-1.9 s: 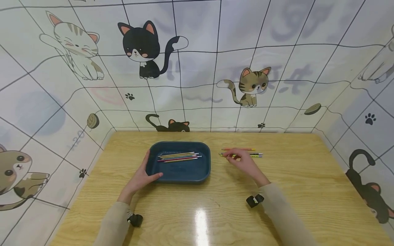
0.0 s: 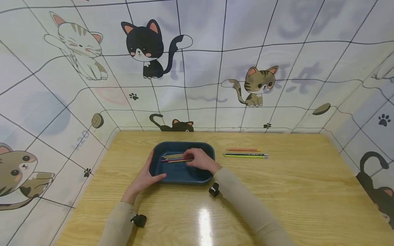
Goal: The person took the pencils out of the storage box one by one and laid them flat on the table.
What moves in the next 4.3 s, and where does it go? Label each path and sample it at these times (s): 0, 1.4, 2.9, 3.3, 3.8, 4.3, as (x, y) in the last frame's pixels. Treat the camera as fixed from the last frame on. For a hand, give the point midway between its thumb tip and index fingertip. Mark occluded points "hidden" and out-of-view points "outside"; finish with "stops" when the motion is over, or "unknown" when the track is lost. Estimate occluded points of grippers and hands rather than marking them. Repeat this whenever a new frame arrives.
yellow pencil: (182, 161) (178, 164) (200, 152) (217, 150) (239, 155) (243, 157)
right hand: (186, 162) (185, 165) (210, 155) (228, 153) (247, 158) (253, 158)

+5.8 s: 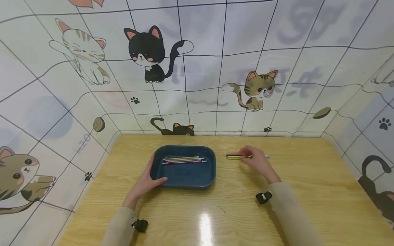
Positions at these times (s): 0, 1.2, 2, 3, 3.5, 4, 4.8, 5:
red pencil: (184, 163) (184, 163) (183, 163) (181, 165) (181, 164) (181, 162) (179, 156) (184, 157)
right hand: (243, 156) (196, 163) (189, 163) (190, 167) (189, 166) (187, 164) (191, 159) (195, 160)

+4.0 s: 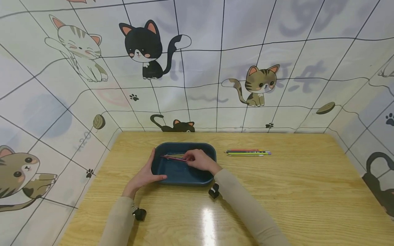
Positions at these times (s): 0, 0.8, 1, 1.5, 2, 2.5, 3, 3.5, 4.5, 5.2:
red pencil: (180, 159) (179, 153) (183, 154) (199, 151) (217, 154) (233, 156) (243, 156) stops
right hand: (187, 161) (190, 157) (194, 157) (211, 155) (229, 158) (247, 159) (257, 159) (258, 159) (257, 156) (255, 154)

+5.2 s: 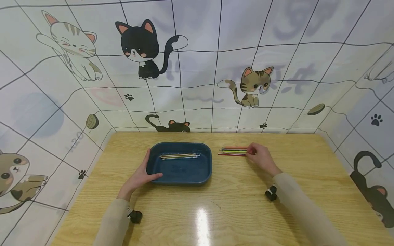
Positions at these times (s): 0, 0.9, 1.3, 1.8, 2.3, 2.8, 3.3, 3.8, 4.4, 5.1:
right hand: (249, 154) (214, 158) (204, 158) (192, 160) (187, 157) (186, 159) (186, 160) (187, 163) (185, 161) (183, 157)

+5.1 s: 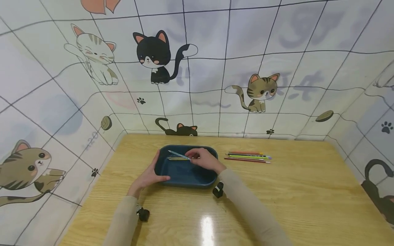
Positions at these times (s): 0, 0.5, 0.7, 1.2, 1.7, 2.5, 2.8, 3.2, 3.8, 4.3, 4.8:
light blue pencil: (184, 156) (193, 153) (198, 154) (215, 159) (238, 160) (248, 162) stops
right hand: (190, 159) (201, 155) (207, 157) (224, 161) (244, 163) (255, 163) (255, 161) (256, 161) (246, 161) (228, 162) (215, 161)

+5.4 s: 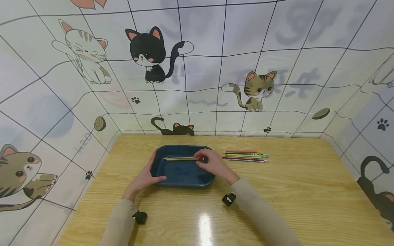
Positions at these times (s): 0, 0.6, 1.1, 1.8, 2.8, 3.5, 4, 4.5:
natural wood pencil: (184, 160) (184, 160) (184, 160) (183, 164) (182, 162) (181, 157) (190, 156) (201, 156)
right hand: (197, 161) (190, 163) (188, 162) (188, 165) (188, 165) (190, 163) (199, 161) (211, 161)

